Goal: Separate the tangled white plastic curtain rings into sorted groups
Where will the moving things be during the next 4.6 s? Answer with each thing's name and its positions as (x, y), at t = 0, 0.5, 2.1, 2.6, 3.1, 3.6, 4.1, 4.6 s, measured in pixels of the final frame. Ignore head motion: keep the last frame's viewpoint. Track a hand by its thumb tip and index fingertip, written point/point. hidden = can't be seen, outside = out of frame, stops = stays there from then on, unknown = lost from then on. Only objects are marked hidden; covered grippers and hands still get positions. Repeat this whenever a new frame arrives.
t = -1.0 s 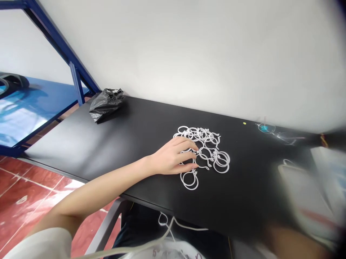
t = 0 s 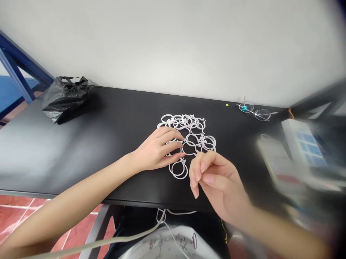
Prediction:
left hand: (184, 155)/(183, 150) (185, 159)/(184, 154) (182, 152)/(183, 149) (180, 149)/(182, 147) (177, 140)/(178, 137) (176, 139)/(176, 137) (177, 144)/(171, 142) (177, 141)/(172, 144)
right hand: (199, 175)/(204, 175) (185, 171)/(187, 171) (182, 170)/(177, 184) unknown

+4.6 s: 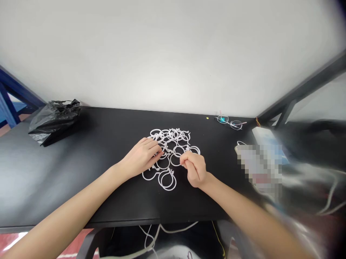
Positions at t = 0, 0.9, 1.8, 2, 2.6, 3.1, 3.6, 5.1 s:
white plastic curtain ring: hidden (148, 148) (161, 164) (160, 165) (163, 163) (160, 165) (156, 169) (117, 123)
left hand: (163, 152)/(159, 156) (153, 133)/(141, 150) (165, 161)/(159, 176) (165, 162)/(160, 177) (164, 161)/(165, 166) (171, 168)/(169, 163) (164, 171)/(166, 166) (125, 121)/(121, 122)
right hand: (187, 158)/(182, 168) (189, 162)/(190, 175) (170, 163)/(177, 173) (168, 164)/(175, 172) (173, 161)/(175, 170) (180, 172)/(179, 178) (169, 178)/(174, 185) (184, 162)/(178, 160)

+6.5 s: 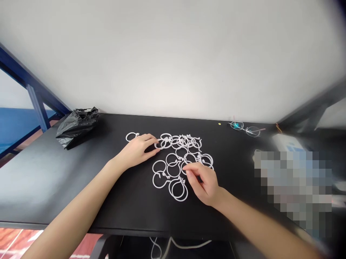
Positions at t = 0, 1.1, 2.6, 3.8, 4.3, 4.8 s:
white plastic curtain ring: (159, 145) (173, 165) (166, 169) (139, 143) stops
left hand: (159, 149)/(160, 144) (175, 156)/(175, 166) (176, 171)/(172, 172) (147, 141)/(138, 139) (157, 174)/(156, 169) (157, 170)/(155, 173)
right hand: (189, 172)/(184, 173) (182, 174)/(183, 160) (180, 177)/(176, 180) (182, 173)/(176, 173) stops

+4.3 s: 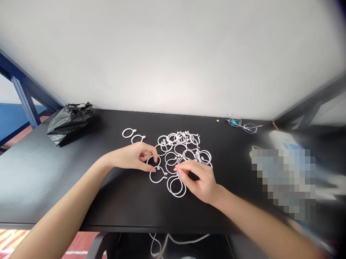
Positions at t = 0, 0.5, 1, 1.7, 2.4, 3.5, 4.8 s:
white plastic curtain ring: (154, 162) (157, 161) (168, 166) (171, 162) (172, 164) (135, 135) (137, 136)
white plastic curtain ring: (157, 175) (157, 175) (157, 175) (157, 175) (157, 175) (157, 175) (166, 171)
left hand: (155, 171)/(154, 165) (155, 167)/(152, 170) (175, 175)/(169, 176) (176, 175)/(174, 157) (177, 178)/(179, 163) (142, 134)/(142, 130) (159, 177)/(156, 177)
right hand: (181, 170)/(174, 171) (182, 170)/(175, 172) (178, 171)/(176, 165) (182, 165)/(178, 167) (181, 167)/(181, 170) (177, 170)/(176, 174) (176, 173)/(172, 166)

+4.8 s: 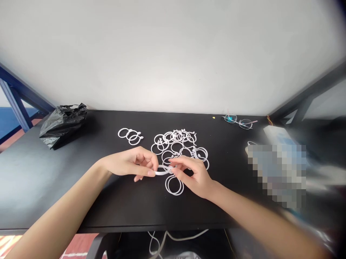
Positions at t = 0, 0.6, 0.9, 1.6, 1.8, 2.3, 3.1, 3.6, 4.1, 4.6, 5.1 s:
white plastic curtain ring: (162, 170) (167, 161) (166, 158) (166, 158) (166, 159) (167, 158) (166, 158) (161, 152) (131, 136) (131, 137) (130, 138)
left hand: (155, 176)/(152, 176) (168, 169)/(172, 156) (168, 165)/(173, 155) (168, 165)/(173, 157) (168, 167)/(171, 159) (167, 164)/(174, 156) (167, 165)/(174, 158) (164, 157)/(165, 149) (138, 137)/(134, 134) (142, 136)/(142, 131) (157, 147)/(160, 147)
right hand: (172, 172)/(168, 164) (175, 163)/(179, 163) (176, 162)/(174, 158) (175, 163)/(174, 158) (175, 162)/(173, 158) (175, 162)/(175, 160) (175, 163)/(176, 163) (177, 160)/(175, 156) (180, 157)/(178, 160) (179, 159)/(177, 162) (178, 159)/(177, 163)

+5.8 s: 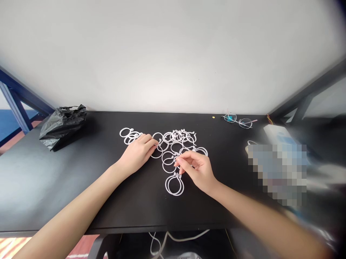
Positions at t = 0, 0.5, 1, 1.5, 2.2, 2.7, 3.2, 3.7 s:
white plastic curtain ring: (157, 138) (167, 155) (169, 158) (170, 159) (154, 144) (130, 134) stops
left hand: (156, 145)/(157, 147) (167, 158)/(167, 158) (173, 165)/(172, 150) (174, 167)/(175, 155) (161, 149)/(160, 139) (135, 137)/(133, 133) (152, 142)/(152, 134) (163, 155)/(164, 151)
right hand: (178, 160)/(177, 164) (178, 160)/(181, 144) (179, 158)/(179, 159) (178, 161)/(177, 161) (178, 161)/(178, 148) (179, 160)/(178, 154) (178, 160)/(177, 157) (178, 161)/(177, 159)

